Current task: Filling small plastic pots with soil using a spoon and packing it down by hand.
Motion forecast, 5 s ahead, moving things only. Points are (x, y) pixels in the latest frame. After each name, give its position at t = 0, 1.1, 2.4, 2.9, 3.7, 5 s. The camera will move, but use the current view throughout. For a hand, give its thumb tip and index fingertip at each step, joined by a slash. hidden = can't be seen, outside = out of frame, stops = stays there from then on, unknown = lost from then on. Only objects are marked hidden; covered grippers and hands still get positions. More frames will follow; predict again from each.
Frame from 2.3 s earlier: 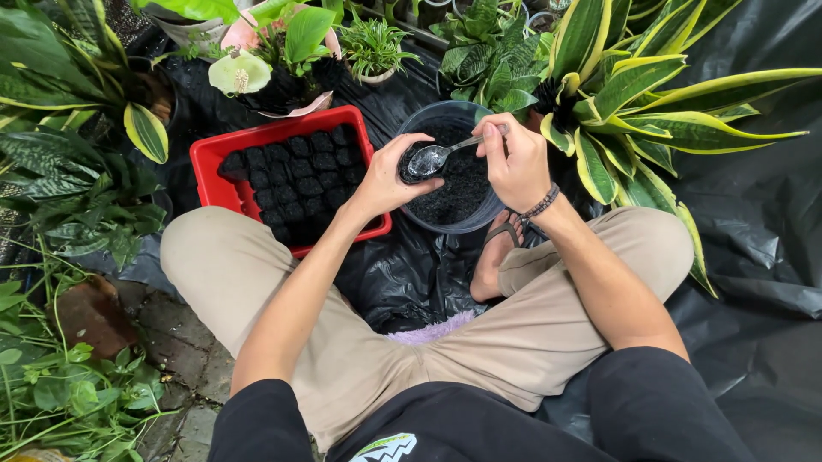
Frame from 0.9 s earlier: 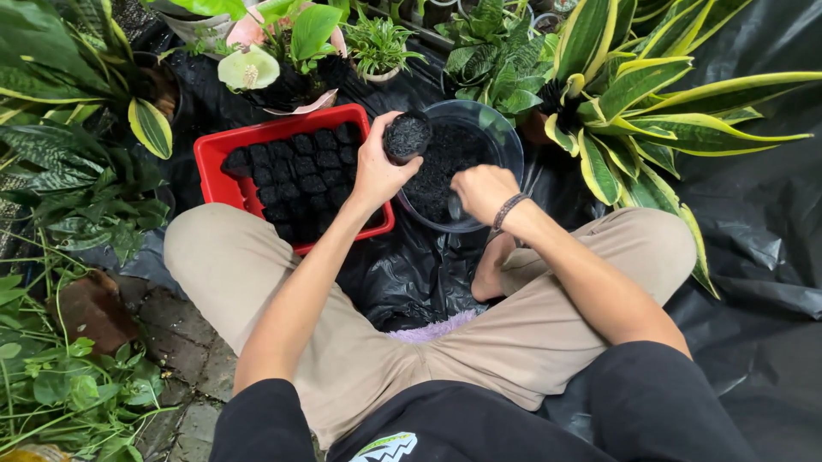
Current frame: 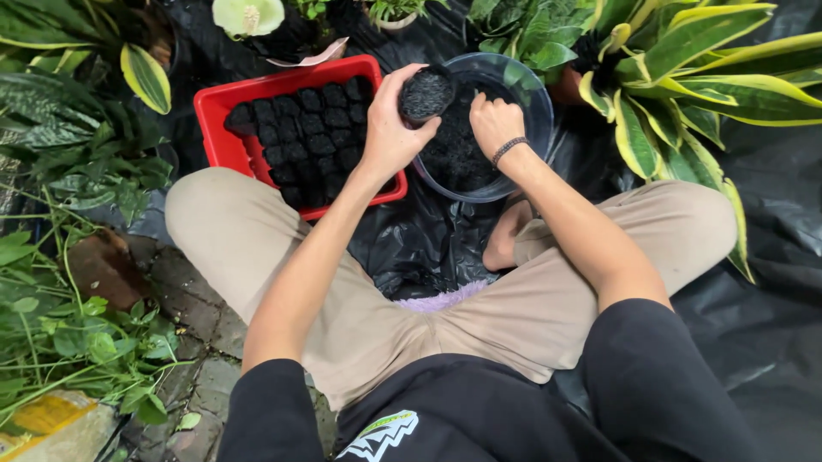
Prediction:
small black plastic pot filled with soil: (426, 95) (424, 96) (450, 112) (446, 111) (450, 112) (463, 115)
left hand: (432, 120)/(423, 69) (440, 123)/(418, 69) (450, 137)/(437, 76) (449, 138)/(435, 76) (474, 135)/(447, 82) (432, 87)/(448, 91)
right hand: (481, 109)/(486, 92) (464, 132)/(466, 80) (446, 167)/(452, 128) (444, 182)/(421, 139) (454, 147)/(474, 92) (434, 139)/(464, 77)

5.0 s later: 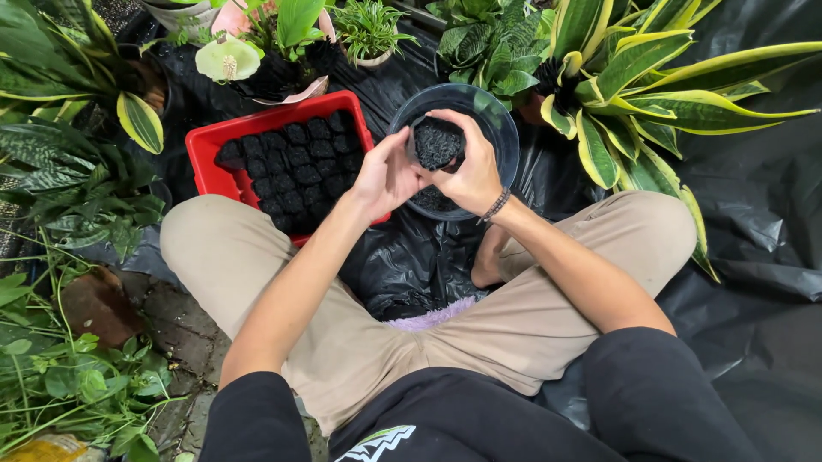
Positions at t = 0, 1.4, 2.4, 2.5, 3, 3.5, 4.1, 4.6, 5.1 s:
small black plastic pot filled with soil: (437, 144) (425, 157) (409, 151) (409, 154) (410, 157) (408, 156) (455, 137) (441, 152) (431, 141)
left hand: (407, 121)/(421, 124) (404, 115)/(436, 143) (368, 109)/(416, 122) (370, 109)/(414, 121) (376, 125)/(408, 124) (379, 133)/(402, 136) (435, 158)/(434, 117) (455, 180)/(436, 125) (450, 166)/(417, 114)
right hand: (412, 167)/(435, 111) (404, 188)/(419, 130) (394, 193)/(425, 121) (394, 195)/(425, 123) (396, 192)/(425, 123) (394, 195)/(412, 126) (420, 157)/(465, 90) (451, 182)/(462, 87) (453, 177)/(446, 103)

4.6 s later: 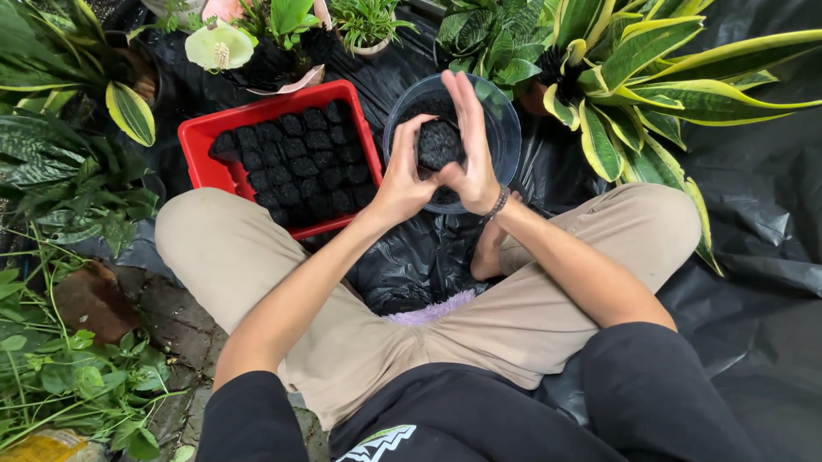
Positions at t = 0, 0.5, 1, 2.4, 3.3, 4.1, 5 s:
small black plastic pot filled with soil: (438, 145) (428, 134) (425, 138) (429, 152) (433, 125) (363, 132) (194, 204)
left hand: (453, 174)/(434, 117) (448, 159)/(414, 105) (448, 162)/(414, 101) (451, 184)/(439, 129) (431, 159)/(405, 114) (391, 148)/(353, 110) (218, 201)/(183, 204)
right hand: (448, 177)/(459, 77) (451, 172)/(443, 95) (463, 167)/(441, 86) (502, 113)/(425, 127) (423, 152)/(445, 89) (425, 158)/(435, 88) (402, 160)/(415, 88)

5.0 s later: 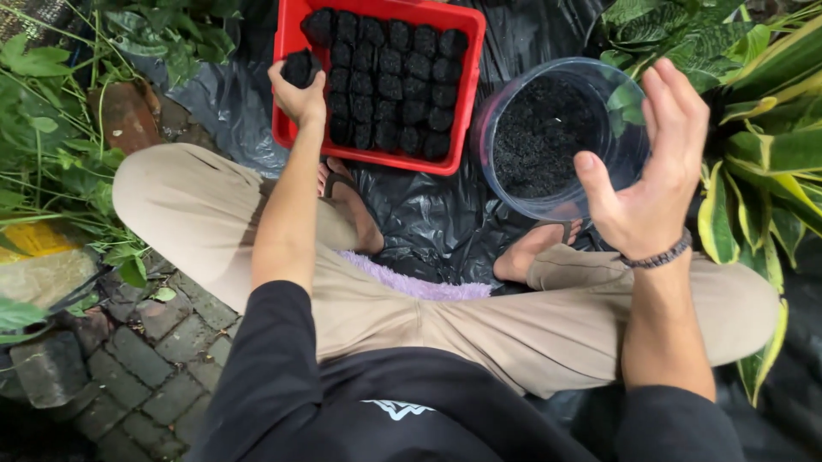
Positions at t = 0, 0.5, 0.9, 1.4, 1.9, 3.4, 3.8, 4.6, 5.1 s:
small black plastic pot filled with soil: (299, 68) (310, 53) (319, 43) (316, 36) (372, 16) stops
left hand: (320, 75)/(288, 63) (327, 68)/(299, 59) (332, 64)/(305, 58) (304, 64)/(308, 64) outside outside outside outside outside
right hand: (576, 145)/(649, 72) (569, 145)/(626, 71) (560, 142)/(612, 66) (563, 151)/(606, 77) (560, 194)/(582, 143) (559, 187)/(583, 140) (556, 187)/(581, 141) stops

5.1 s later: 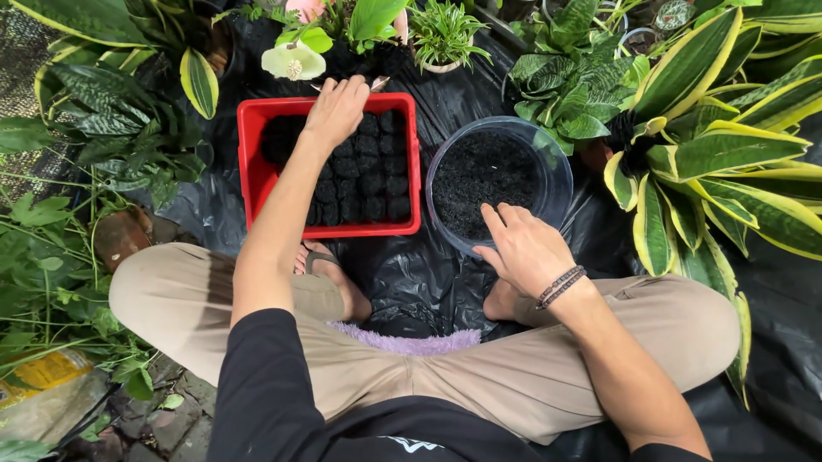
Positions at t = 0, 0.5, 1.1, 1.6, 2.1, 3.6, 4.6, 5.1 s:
empty black plastic bag pot: hidden hidden (404, 122) (519, 147) (528, 163) (495, 170) (510, 175) (513, 171)
left hand: (357, 103)/(361, 91) (357, 112)/(357, 96) (387, 132)/(384, 127) (486, 162)/(480, 159) (511, 192)/(500, 191) (503, 200)/(496, 199) (498, 180)/(490, 182) (509, 194)/(499, 190)
right hand: (479, 248)/(488, 203) (479, 247)/(486, 203) (495, 238)/(508, 194) (513, 186)/(542, 174) (501, 203)/(514, 197) (518, 197)/(526, 176) (515, 192)/(508, 193) (515, 190)/(519, 182)

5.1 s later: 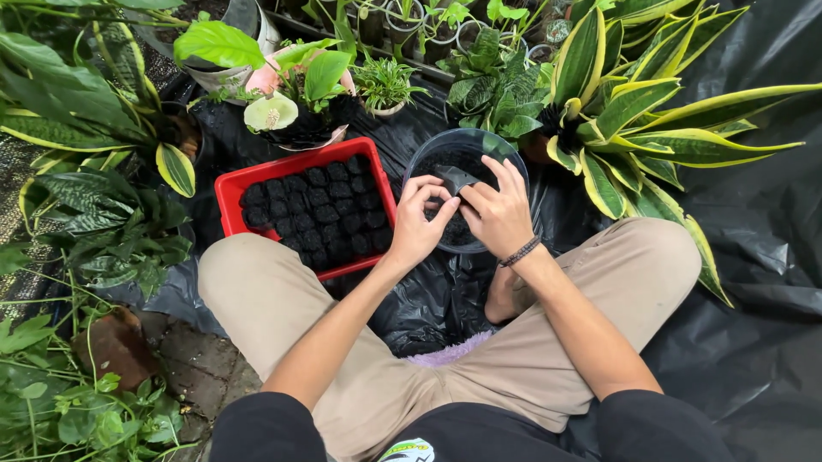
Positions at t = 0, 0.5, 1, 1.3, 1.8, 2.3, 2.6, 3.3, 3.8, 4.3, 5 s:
empty black plastic bag pot: (455, 181) (454, 193) (453, 196) (456, 196) (449, 198) stops
left hand: (457, 200)/(449, 200) (444, 182)/(443, 169) (440, 178)/(443, 178) (438, 183)/(438, 173) (424, 180)/(442, 164) (425, 179)/(444, 167) (423, 174)/(447, 167) (422, 185)/(435, 162) (425, 179)/(449, 170) (428, 183)/(447, 173) (427, 182)/(441, 170)
right hand: (461, 196)/(462, 188) (457, 205)/(459, 199) (463, 205)/(461, 204) (470, 209)/(465, 204) (460, 211)/(457, 205) (463, 211)/(458, 209) (458, 214)/(452, 209) (458, 202)/(454, 202) (458, 209)/(443, 198) (460, 209)/(444, 194) (454, 210)/(445, 204)

